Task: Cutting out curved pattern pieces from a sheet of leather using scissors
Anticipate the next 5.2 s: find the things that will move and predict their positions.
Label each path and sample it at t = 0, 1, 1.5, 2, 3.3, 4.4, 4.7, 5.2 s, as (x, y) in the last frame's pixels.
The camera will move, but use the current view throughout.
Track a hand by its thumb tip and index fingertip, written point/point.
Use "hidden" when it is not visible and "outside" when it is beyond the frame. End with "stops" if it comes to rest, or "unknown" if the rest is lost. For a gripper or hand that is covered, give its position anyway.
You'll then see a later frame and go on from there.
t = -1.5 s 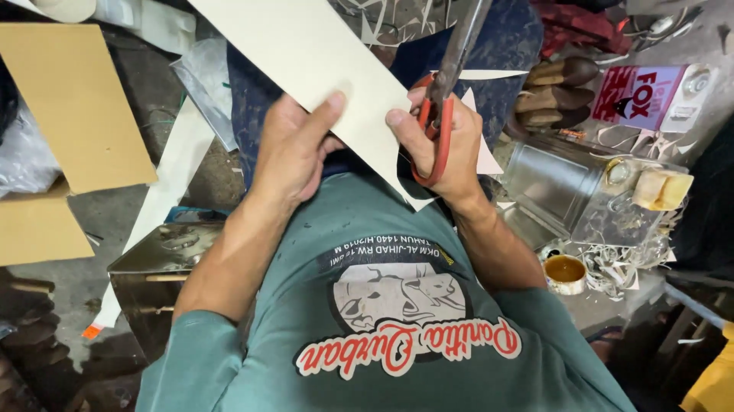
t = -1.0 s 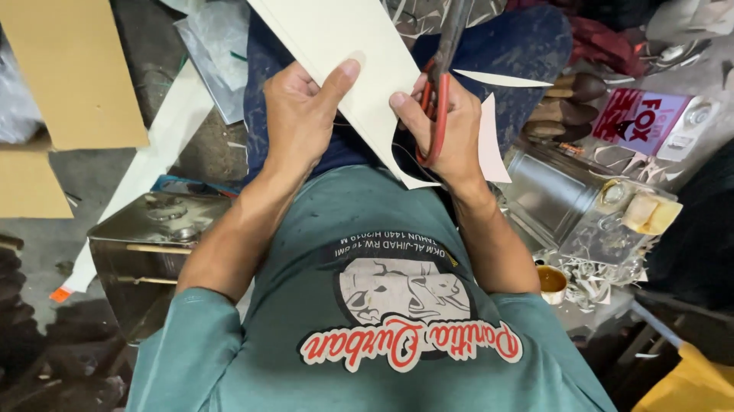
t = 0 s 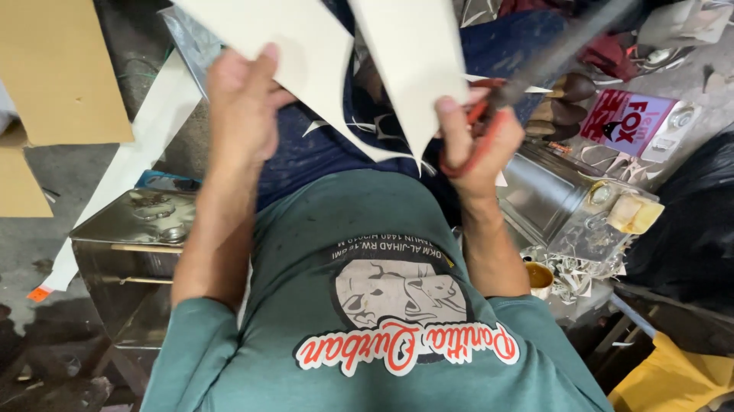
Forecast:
red-handled scissors: (505, 94) (415, 69) (453, 61) (450, 80) (515, 163) (554, 100) (489, 67) (409, 62)
long cream leather strip: (287, 40) (334, 60) (334, 63) (351, 73) (339, 57) (351, 78) (333, 68) (331, 71)
pale pink curved pattern template: (489, 146) (489, 146) (489, 146) (489, 146) (489, 146) (456, 106) (399, 88) (355, 84)
left hand: (278, 50)/(286, 34) (326, 99)/(345, 70) (341, 80)/(340, 70) (361, 95)/(355, 92) (372, 105)/(369, 90) (353, 112)/(359, 92) (351, 112)/(363, 92) (349, 114)/(365, 91)
right hand: (446, 97)/(449, 112) (378, 88)/(404, 96) (399, 78)/(404, 74) (404, 98)/(417, 111) (511, 164)/(520, 155) (500, 111)/(503, 98) (424, 79)/(450, 62) (387, 79)/(394, 69)

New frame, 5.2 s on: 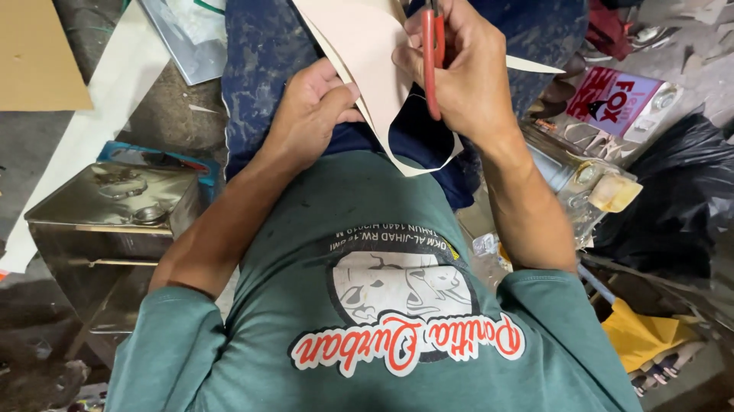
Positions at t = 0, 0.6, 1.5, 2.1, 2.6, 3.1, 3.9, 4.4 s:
red-handled scissors: (432, 29) (418, 24) (516, 74) (504, 78) (456, 147) (469, 142) stops
long cream leather strip: (338, 34) (328, 30) (366, 35) (331, 6) outside outside outside (252, 3)
pale pink curved pattern template: (367, 51) (363, 44) (401, 60) (390, 83) outside (375, 7) (370, 11) (394, 37)
left hand: (357, 86)/(375, 59) (373, 71)/(379, 61) (433, 101)/(420, 90) (436, 113)/(434, 87) outside (442, 20)/outside (435, 25)/(424, 8) (448, 60)/(438, 41)
right hand: (406, 47)/(416, 36) (401, 42)/(419, 39) (458, 93)/(484, 85) (446, 106)/(469, 92) (431, 187)/(432, 171) (438, 188)/(434, 171) (432, 174)/(448, 188) (435, 174)/(449, 185)

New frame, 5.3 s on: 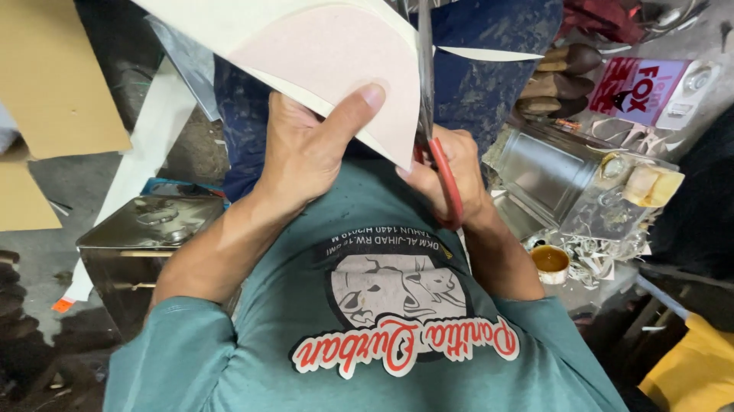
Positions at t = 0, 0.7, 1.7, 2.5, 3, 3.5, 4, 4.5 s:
red-handled scissors: (428, 132) (421, 133) (411, 136) (391, 132) (380, 134) (350, 130) (328, 125) (316, 122)
long cream leather strip: (224, 21) (285, 9) (345, 16) (325, 20) (307, 24) (290, 26) (280, 37) (269, 39)
pale pink curved pattern template: (338, 66) (342, 76) (335, 82) (317, 91) (302, 98) (282, 107) (279, 120) (272, 126)
left hand: (373, 91)/(366, 84) (367, 112)/(366, 106) (352, 119)/(346, 114) (326, 130)/(353, 139) (312, 131)/(316, 135) (291, 142)/(287, 144) (283, 153)/(295, 144) (275, 157)/(277, 158)
right hand: (399, 165)/(422, 167) (399, 172)/(412, 177) (390, 170)/(404, 178) (375, 167)/(383, 170) (368, 173)/(381, 170) (337, 165)/(362, 170) (321, 159)/(352, 166) (314, 157)/(341, 156)

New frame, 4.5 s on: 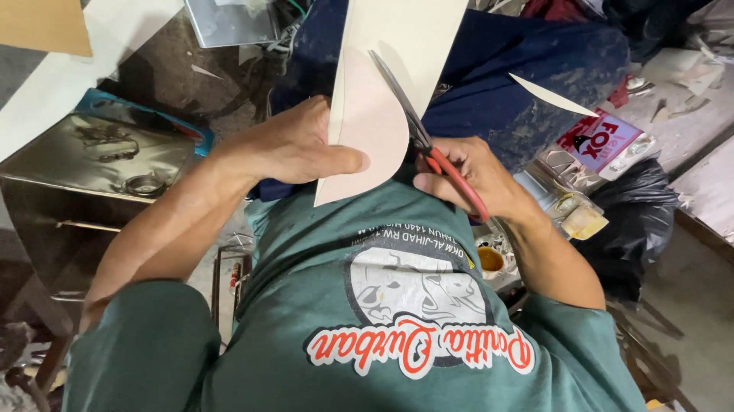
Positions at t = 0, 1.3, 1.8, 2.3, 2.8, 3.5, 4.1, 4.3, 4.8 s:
red-handled scissors: (423, 141) (414, 156) (586, 149) (621, 163) (532, 180) (515, 199) (508, 200) stops
long cream leather strip: (407, 34) (466, 82) stops
pale pink curved pattern template: (367, 126) (350, 155) (447, 64) (460, 148) (472, 48) (481, 61) (474, 68) (474, 71) (476, 78)
curved cream leather piece: hidden (346, 159) (480, 94) (514, 183) (557, 106) (564, 125) (554, 125) (546, 123) (546, 127)
left hand: (364, 162)/(359, 159) (362, 198)/(372, 183) (514, 133)/(519, 69) (485, 204)/(476, 188) (560, 115)/(545, 86) (570, 115)/(563, 110) (563, 126)/(557, 110) (551, 133)/(530, 118) (541, 147)/(531, 124)
right hand: (411, 176)/(440, 184) (417, 193)/(436, 196) (527, 146)/(509, 163) (567, 161)/(562, 175) (509, 218)/(491, 194) (491, 233)/(482, 223) (480, 222)/(485, 225) stops

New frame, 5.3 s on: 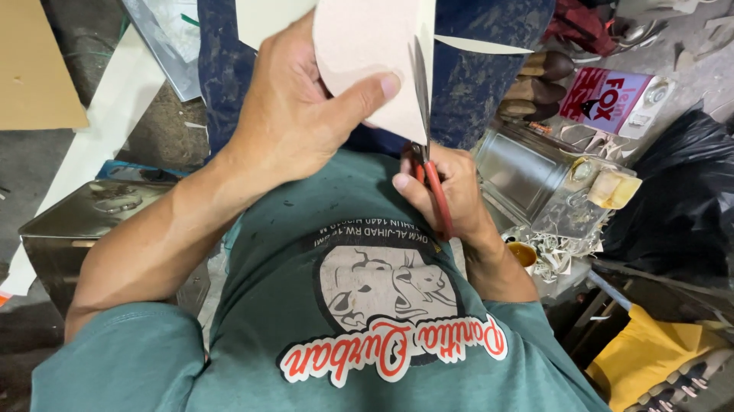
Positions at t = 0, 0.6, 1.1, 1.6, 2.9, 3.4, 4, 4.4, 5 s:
red-handled scissors: (425, 154) (429, 162) (434, 167) (435, 178) (478, 100) (551, 109) (545, 119) (536, 136) (452, 109)
long cream leather strip: (266, 16) (266, 16) (266, 16) (266, 16) (266, 16) (266, 16) (266, 16) (266, 16) outside
pale pink curved pattern template: (373, 55) (379, 62) (389, 64) (400, 73) (407, 85) (469, 113) stops
curved cream leather piece: (381, 55) (385, 62) (394, 64) (401, 73) (369, 96) (377, 19) hidden hidden hidden
left hand: (386, 77)/(371, 54) (399, 88)/(380, 80) (408, 105)/(394, 89) (414, 117)/(408, 89) (418, 124)/(402, 87) outside/(393, 10) unknown
right hand: (398, 174)/(409, 180) (394, 165)/(407, 175) (398, 158)/(404, 161) (389, 149)/(409, 155) (439, 121)/(435, 129) (515, 117)/(529, 151) (514, 129)/(520, 136) (510, 135)/(527, 137) (417, 112)/(435, 104)

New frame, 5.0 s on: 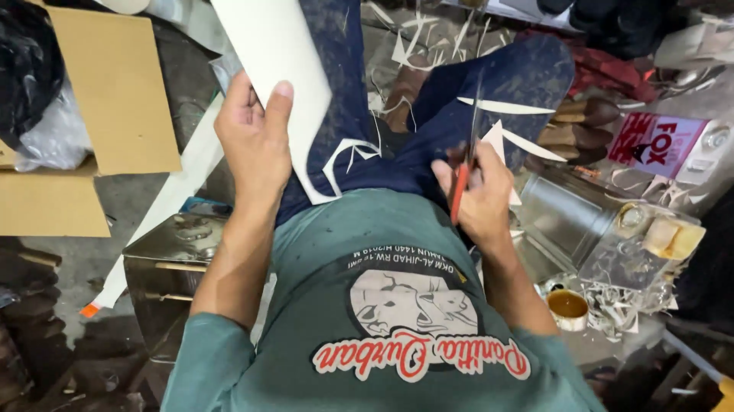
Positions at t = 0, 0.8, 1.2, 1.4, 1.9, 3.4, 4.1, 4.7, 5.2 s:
red-handled scissors: (467, 160) (412, 107) (415, 105) (473, 147) (521, 191) (396, 100) (419, 117) (443, 129) (485, 95)
long cream leather strip: (273, 51) (335, 101) (337, 100) (337, 97) (335, 94) (322, 95) (330, 91) (335, 91) (332, 115)
pale pink curved pattern template: (495, 149) (495, 149) (495, 149) hidden hidden (353, 122) (363, 133) (368, 136) (426, 99)
left hand: (283, 84)/(279, 71) (326, 111)/(337, 108) (343, 130)/(350, 110) (341, 128)/(349, 106) (353, 128)/(346, 104) (350, 130)/(357, 117) (361, 148)/(373, 134) (377, 155)/(377, 139) (354, 151)/(359, 140)
right hand: (436, 163)/(452, 157) (378, 125)/(389, 137) (378, 124)/(385, 135) (443, 156)/(464, 153) (519, 187)/(527, 188) (363, 108)/(380, 109) (382, 133)/(405, 151) (406, 139)/(421, 124) (444, 104)/(456, 101)

